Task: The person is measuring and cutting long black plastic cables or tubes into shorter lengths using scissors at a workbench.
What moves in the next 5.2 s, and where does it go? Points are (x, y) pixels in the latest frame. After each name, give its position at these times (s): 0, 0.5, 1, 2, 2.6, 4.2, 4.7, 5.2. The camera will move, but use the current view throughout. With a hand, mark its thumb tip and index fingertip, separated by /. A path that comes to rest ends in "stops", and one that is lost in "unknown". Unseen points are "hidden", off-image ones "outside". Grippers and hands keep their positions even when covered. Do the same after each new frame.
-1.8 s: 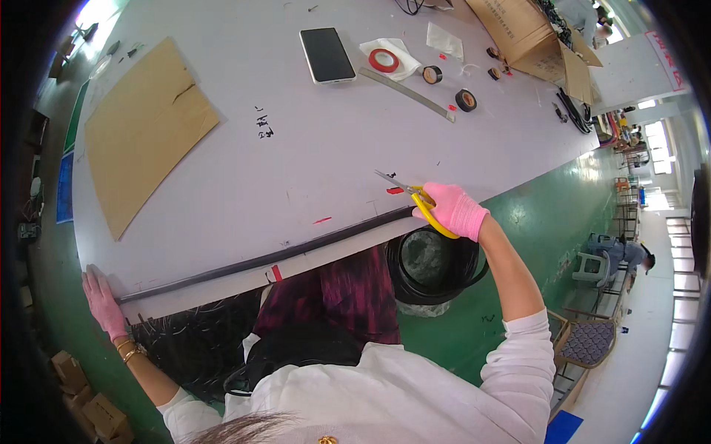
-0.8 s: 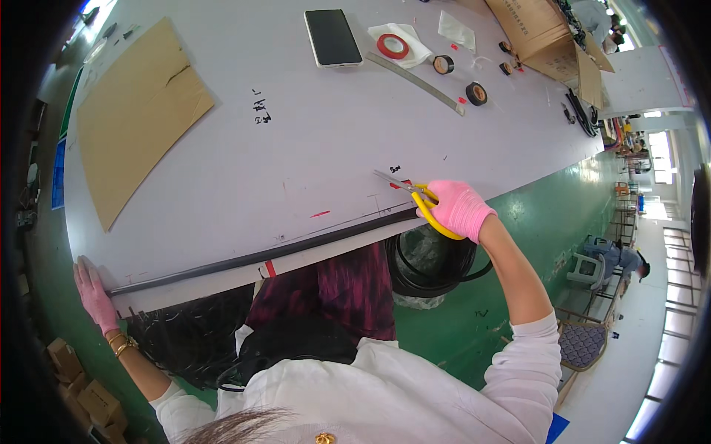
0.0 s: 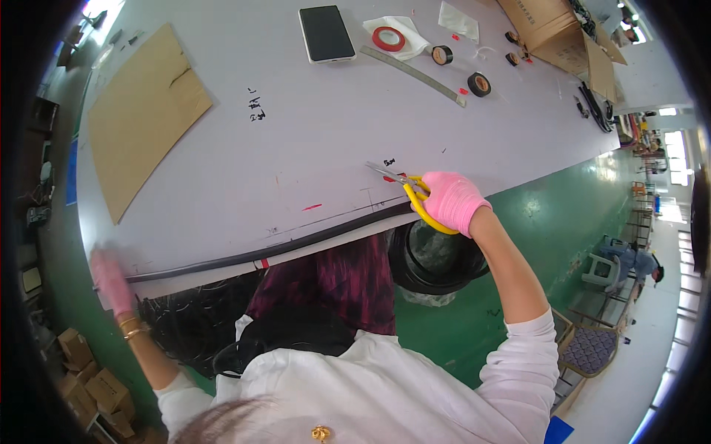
yellow-handled scissors: (411, 186) (402, 185) (412, 198) (381, 299) (380, 305) (256, 280) (229, 232) (220, 234)
length of black tubing: (272, 251) (252, 258) (254, 264) (244, 307) (233, 320) hidden hidden hidden
length of black tubing: hidden hidden hidden (439, 267) (444, 271) (157, 302) (164, 260) (164, 268)
left hand: (114, 255)/(102, 241) (406, 206)/(393, 195) (399, 211)/(388, 202) (380, 276)/(380, 269) (376, 291)/(411, 268) (94, 296)/(98, 290) (124, 256)/(123, 260) (113, 261)/(122, 273)
right hand: (415, 198)/(431, 196) (410, 195)/(422, 191) (417, 210)/(427, 200) (357, 309)/(367, 299) (364, 308)/(361, 311) (249, 294)/(246, 277) (226, 248)/(227, 239) (225, 255)/(224, 242)

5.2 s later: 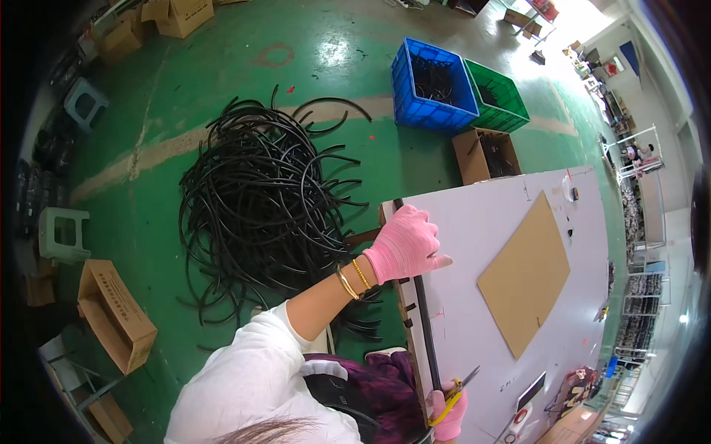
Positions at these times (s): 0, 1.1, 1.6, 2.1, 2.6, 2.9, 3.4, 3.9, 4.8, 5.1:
yellow-handled scissors: (455, 394) (449, 392) outside outside outside outside outside outside outside outside
length of black tubing: (428, 333) (424, 337) (418, 395) (413, 393) (420, 398) (409, 387) (427, 390) (442, 403) (457, 435) (454, 440)
left hand: (446, 260)/(419, 252) (438, 255)/(426, 243) (415, 214)/(430, 187) unknown
right hand: (435, 392)/(443, 389) (432, 389)/(439, 387) outside outside outside outside outside outside outside outside

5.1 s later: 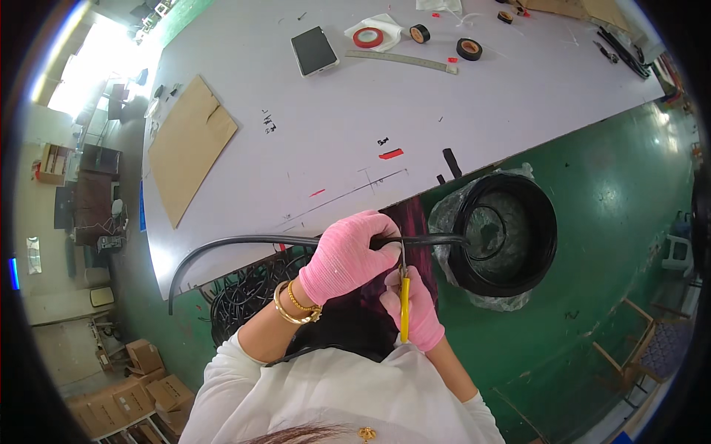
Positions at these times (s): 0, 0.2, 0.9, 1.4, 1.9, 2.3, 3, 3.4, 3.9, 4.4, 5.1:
yellow-handled scissors: (404, 285) (404, 285) (404, 299) (460, 292) (245, 307) (268, 237) (272, 227) (251, 221) (241, 219) stops
length of black tubing: (264, 239) (263, 240) (244, 251) (235, 264) hidden hidden hidden hidden hidden hidden hidden
length of black tubing: hidden hidden (449, 245) (440, 281) (356, 278) (233, 288) (217, 255) stops
left hand: (388, 248)/(389, 238) (387, 250)/(388, 240) (382, 266)/(427, 256) (375, 298)/(412, 295) (250, 308)/(251, 290) (179, 267)/(200, 278) (178, 249)/(164, 252) (179, 248)/(182, 262) (176, 248)/(182, 261) (176, 249)/(181, 261) (175, 250)/(173, 255)
right hand: (382, 296)/(393, 286) (394, 279)/(391, 279) (403, 291)/(392, 306) (429, 284)/(450, 278) (228, 322)/(244, 296) (240, 254)/(248, 223) (271, 235)/(270, 227) (253, 230)/(251, 223) (244, 230)/(243, 224) stops

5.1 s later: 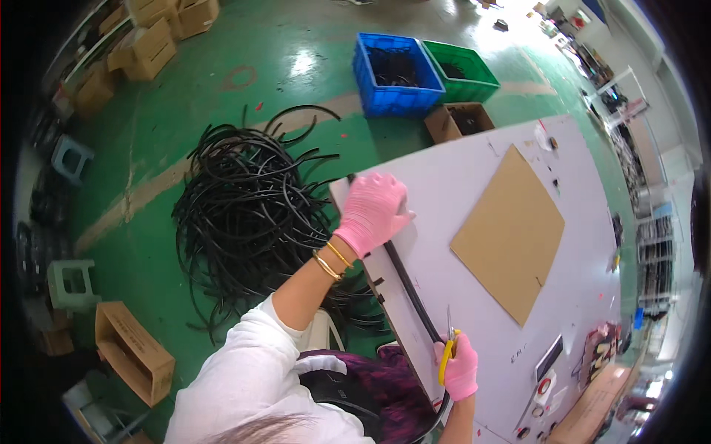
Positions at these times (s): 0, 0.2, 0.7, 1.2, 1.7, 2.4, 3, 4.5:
yellow-handled scissors: (448, 346) (442, 347) outside (464, 437) (464, 435) (466, 436) (468, 428) outside
length of black tubing: (420, 309) (418, 316) (428, 388) (422, 378) (422, 379) (421, 379) (437, 381) (448, 426)
left hand: (409, 215)/(397, 201) (394, 207)/(397, 173) (378, 174)/(384, 143) (369, 161)/(377, 134) (367, 158)/(377, 137) (366, 157)/(377, 135) (455, 440)/(464, 432) outside
right hand: (439, 345)/(448, 344) (432, 344)/(444, 341) outside (459, 442)/(464, 440) (455, 442)/(462, 442) (457, 442)/(465, 442) (464, 436)/(465, 437) outside/(400, 443)

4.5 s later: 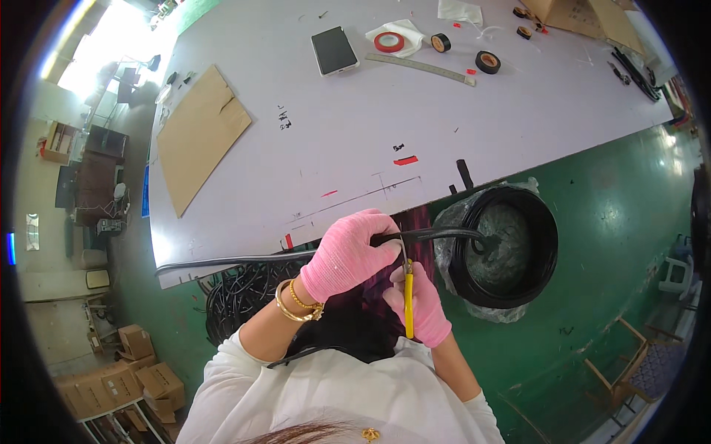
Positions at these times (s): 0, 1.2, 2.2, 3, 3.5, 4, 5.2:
yellow-handled scissors: (409, 280) (423, 292) (321, 268) (276, 265) (259, 266) (257, 268) (195, 249)
length of black tubing: (269, 258) (202, 281) hidden hidden hidden hidden hidden
length of black tubing: hidden hidden (272, 276) (233, 259) (223, 260) (223, 263) (189, 260)
left hand: (390, 246)/(390, 239) (390, 267)/(427, 261) (262, 306)/(260, 268) (204, 253)/(215, 252) (205, 253)/(214, 254) (202, 256)/(213, 259) (180, 266)/(174, 265)
right hand: (388, 285)/(394, 282) (404, 295)/(408, 300) (307, 264)/(314, 260) (263, 256)/(271, 260) (258, 233)/(257, 255) (251, 245)/(258, 258) (195, 258)/(197, 246)

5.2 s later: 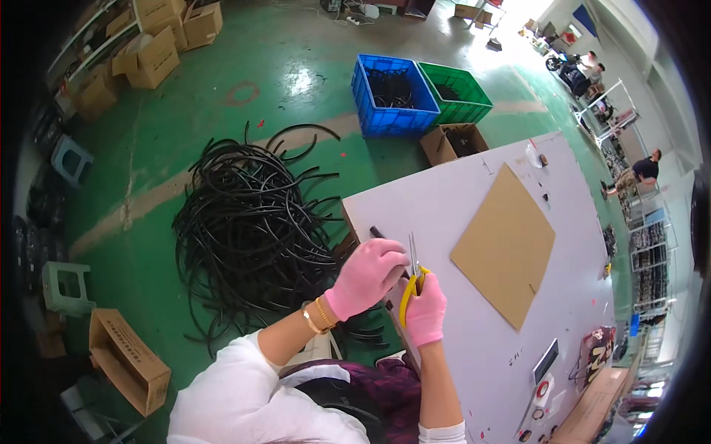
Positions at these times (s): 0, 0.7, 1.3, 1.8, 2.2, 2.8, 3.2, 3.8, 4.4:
yellow-handled scissors: (413, 280) (413, 242) (414, 241) (410, 238) (419, 272) outside (469, 441) (466, 437) (467, 432)
length of black tubing: (404, 277) (427, 320) (427, 318) (427, 317) (401, 264) (437, 390) (432, 382) (437, 381) (452, 385)
left hand: (398, 269)/(402, 261) (403, 231)/(403, 221) (404, 234)/(402, 223) (403, 230)/(408, 215) (377, 220)/(399, 200) (366, 186)/(392, 176) (366, 178)/(389, 171) (382, 200)/(401, 187) (462, 441)/(466, 434)
right hand: (403, 281)/(415, 279) (402, 248)/(415, 247) (403, 245)/(413, 250) (401, 244)/(411, 245) (414, 276)/(425, 279) outside outside (464, 442)/outside (464, 439)/(462, 441)

